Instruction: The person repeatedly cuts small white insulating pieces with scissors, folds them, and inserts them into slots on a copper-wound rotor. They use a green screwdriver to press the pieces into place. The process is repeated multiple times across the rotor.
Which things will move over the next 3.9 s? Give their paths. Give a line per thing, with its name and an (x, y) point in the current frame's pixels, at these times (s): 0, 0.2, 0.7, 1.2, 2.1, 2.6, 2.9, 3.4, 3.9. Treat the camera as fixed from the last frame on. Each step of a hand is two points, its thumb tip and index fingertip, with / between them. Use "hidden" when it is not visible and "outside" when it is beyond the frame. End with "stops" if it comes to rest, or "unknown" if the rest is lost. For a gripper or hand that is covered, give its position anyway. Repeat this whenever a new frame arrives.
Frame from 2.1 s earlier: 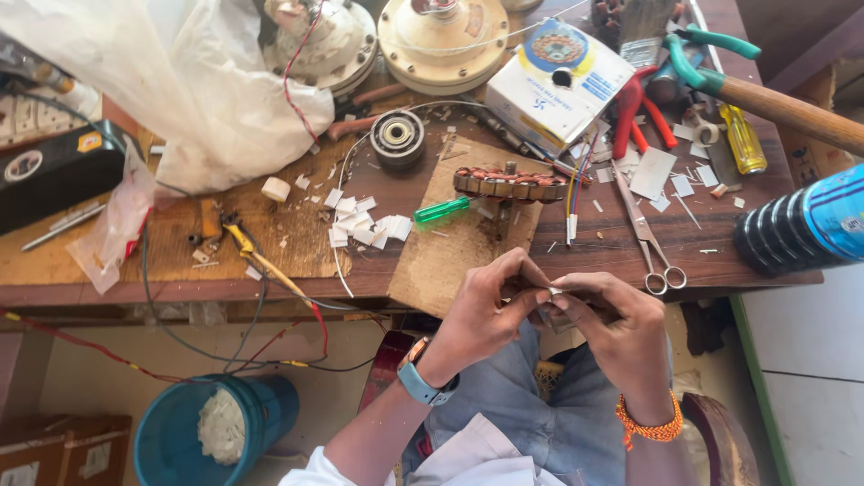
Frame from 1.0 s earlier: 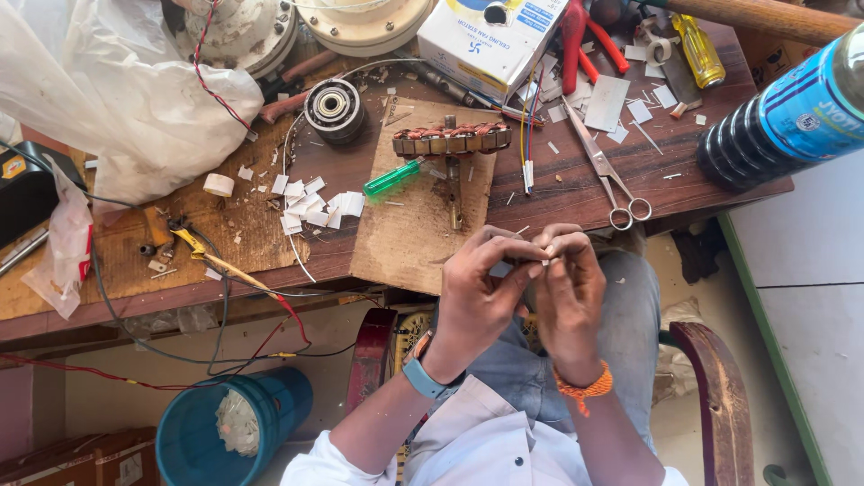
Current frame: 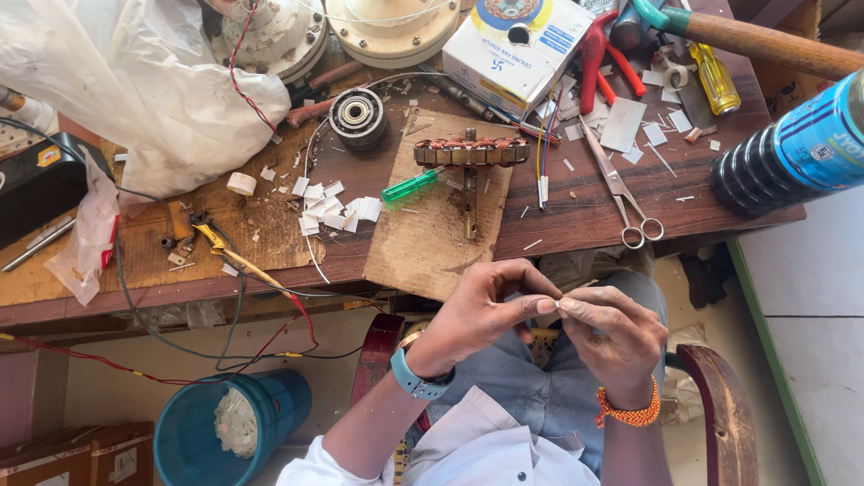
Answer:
copper-wound rotor with shaft: (471, 154) (471, 154) (471, 154) (471, 154) (482, 135) (472, 183) (465, 172) (454, 168) (470, 167)
small white insulating piece: (558, 304) (565, 300) (561, 283) (581, 321) (628, 303) (510, 233) (481, 216) (472, 198) (474, 168)
left hand: (554, 301)/(557, 300) (559, 299)/(561, 296) (552, 285)/(557, 268) (576, 337)/(582, 315) (496, 169)/(486, 65) (486, 210)/(484, 134) (467, 198)/(458, 126) (456, 183)/(459, 141) (461, 181)/(462, 141)
right hand: (556, 307)/(568, 300) (562, 299)/(576, 294) (559, 286)/(573, 272) (592, 321)/(589, 316) (631, 306)/(629, 303) (515, 231)/(517, 230) (485, 214)/(491, 214) (472, 191)/(481, 190) (490, 161)/(483, 161)

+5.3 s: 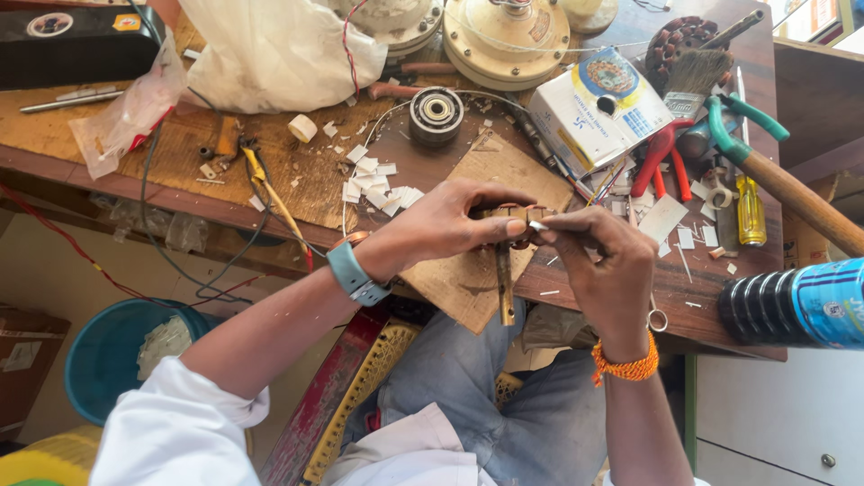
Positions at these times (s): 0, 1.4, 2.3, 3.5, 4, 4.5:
copper-wound rotor with shaft: (514, 220) (541, 210) (563, 211) (541, 203) (542, 206) (516, 234)
small white insulating piece: (536, 227) (553, 219) (570, 214) (546, 184) (550, 217) (527, 249)
left hand: (519, 230)/(534, 203) (549, 226)/(553, 194) (561, 225)/(572, 196) (544, 197)/(542, 179) (538, 228)/(547, 185) (526, 254)/(506, 220)
right hand: (547, 228)/(551, 221) (566, 229)/(571, 214) (582, 229)/(582, 206) (563, 191)/(555, 176) (551, 220)/(568, 181) (530, 248)/(544, 209)

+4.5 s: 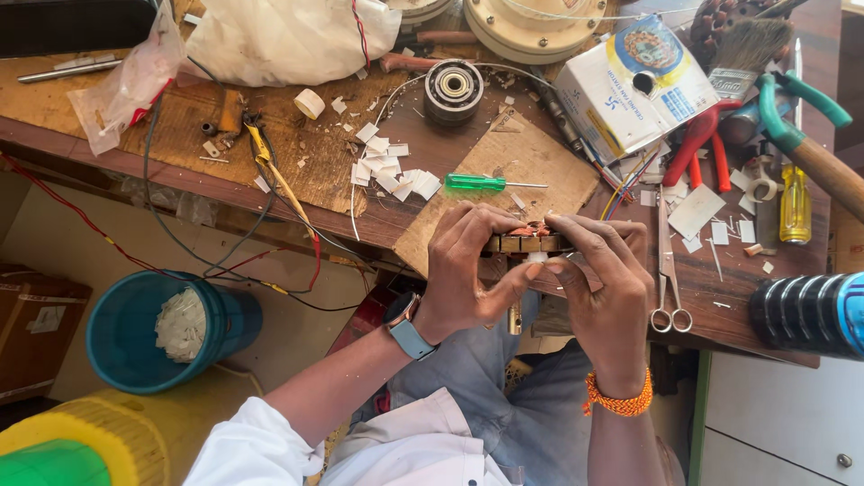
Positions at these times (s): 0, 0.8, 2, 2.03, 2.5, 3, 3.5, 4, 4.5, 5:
copper-wound rotor with shaft: (527, 242) (521, 253) (526, 264) (527, 264) (524, 226) (530, 202) (533, 213) (540, 213) stops
green screwdriver: (478, 182) (478, 182) (478, 182) (478, 182) (470, 182) (759, 281) (671, 283) (674, 275) (645, 290) (637, 291)
left hand: (537, 263)/(517, 226) (533, 277)/(512, 243) (519, 285)/(532, 233) (517, 285)/(532, 237) (502, 253)/(516, 216) (514, 230)/(527, 192) (530, 250)/(544, 187) (530, 246)/(550, 193) (556, 231)/(569, 194) (549, 230)/(562, 194)
right hand: (541, 257)/(557, 216) (534, 266)/(549, 232) (542, 281)/(556, 250) (548, 280)/(557, 251) (499, 187)/(486, 151) (706, 275)/(727, 259) (618, 266)/(660, 235) (618, 258)/(647, 233) (596, 263)/(597, 240) (592, 262)/(591, 241)

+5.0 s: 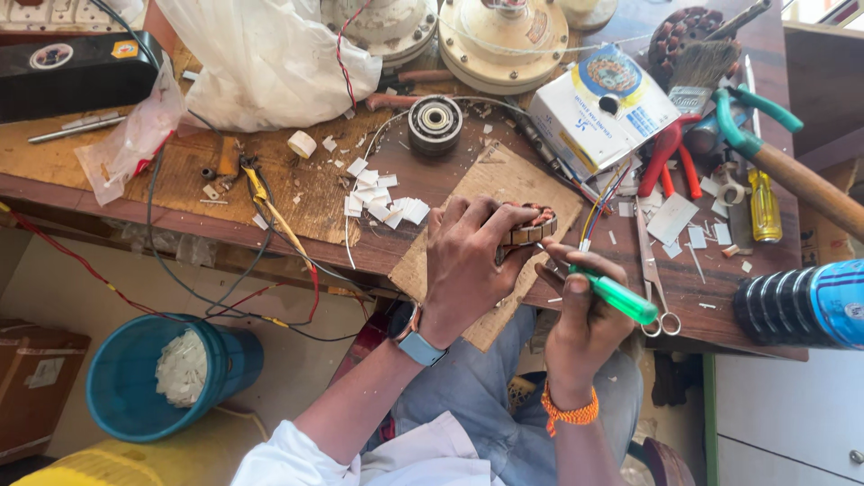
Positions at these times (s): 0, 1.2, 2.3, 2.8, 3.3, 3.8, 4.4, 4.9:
copper-wound rotor with shaft: (528, 228) (521, 220) (538, 233) (548, 239) (557, 238) (557, 241) stops
green screwdriver: (614, 294) (612, 211) (645, 288) (643, 301) (634, 318) (648, 307) (661, 316) (665, 312)
left hand: (534, 245)/(542, 211) (538, 241)/(538, 202) (528, 250)/(555, 204) (541, 256)/(567, 222) (536, 256)/(577, 222) (537, 257)/(578, 227) (546, 256)/(583, 230) (556, 251)/(590, 227)
right hand: (575, 272)/(573, 253) (570, 209)/(576, 190) (607, 272)/(613, 251) (597, 279)/(608, 264) (589, 289)/(600, 277) (600, 280)/(611, 269) (618, 289)/(624, 276) (621, 283)/(631, 278)

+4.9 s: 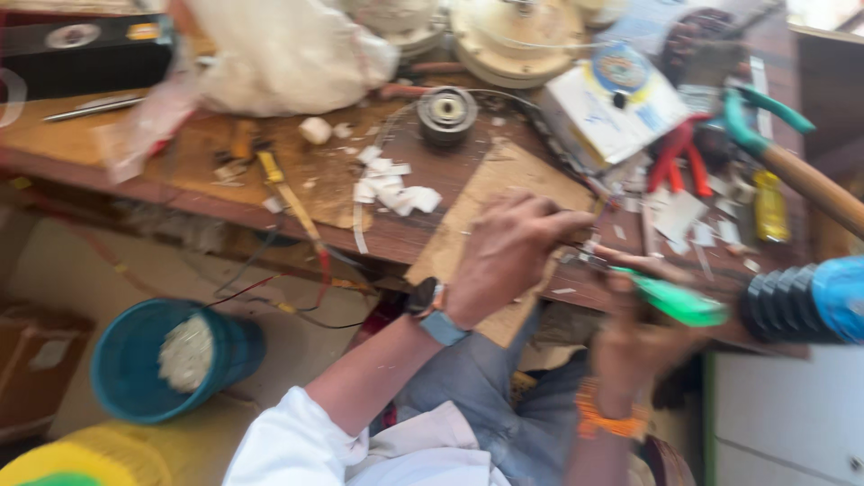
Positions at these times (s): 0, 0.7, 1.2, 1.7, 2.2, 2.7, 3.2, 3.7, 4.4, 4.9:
copper-wound rotor with shaft: (567, 232) (530, 226) stops
green screwdriver: (667, 297) (579, 199) stops
steel scissors: (649, 236) (649, 236) (649, 236) (649, 236) (649, 236) (653, 294) (578, 376) (596, 391) (607, 389) (767, 393)
small white insulating piece: hidden hidden hidden hidden (387, 196) (475, 344) (578, 329) (587, 346) (591, 350) (588, 355)
left hand: (562, 238)/(596, 213) (371, 175)/(373, 157) (419, 165)/(424, 160) (407, 146)/(410, 139) (415, 187)/(402, 130) (470, 343)/(472, 329) (572, 320)/(575, 310) (585, 340)/(582, 335) (589, 341)/(583, 342) (584, 363)/(604, 345)
right hand: (625, 269)/(634, 266) (648, 241)/(646, 230) (736, 317)/(719, 308) (729, 319)/(723, 318) (652, 305)/(671, 286) (648, 349)/(675, 312) (556, 426)/(546, 391) (566, 473)/(537, 407) (589, 478)/(565, 411) (659, 425)/(647, 366)

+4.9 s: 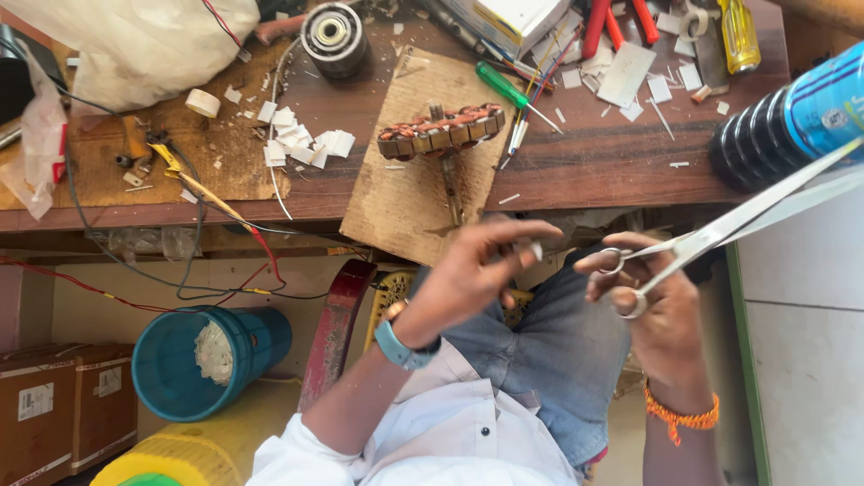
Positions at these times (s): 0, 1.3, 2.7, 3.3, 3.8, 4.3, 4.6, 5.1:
steel scissors: (709, 238) (672, 266) (540, 271) (570, 259) (535, 290) (535, 290) (592, 245) (618, 129)
small white insulating piece: (537, 251) (566, 279) (524, 225) (510, 199) (516, 225) (510, 225) (482, 195) (431, 207)
left hand: (534, 260)/(553, 236) (560, 278)/(570, 257) (520, 213)/(522, 210) (505, 202)/(504, 162) (507, 223)/(512, 211) (501, 226)/(506, 222) (471, 194)/(477, 183) (416, 211)/(422, 193)
right hand: (618, 302)/(606, 246) (571, 296)/(579, 274) (536, 358)/(526, 325) (533, 345)/(525, 295) (529, 374)/(518, 341) (531, 375)/(525, 353) (566, 305)/(555, 278) (641, 181)/(647, 147)

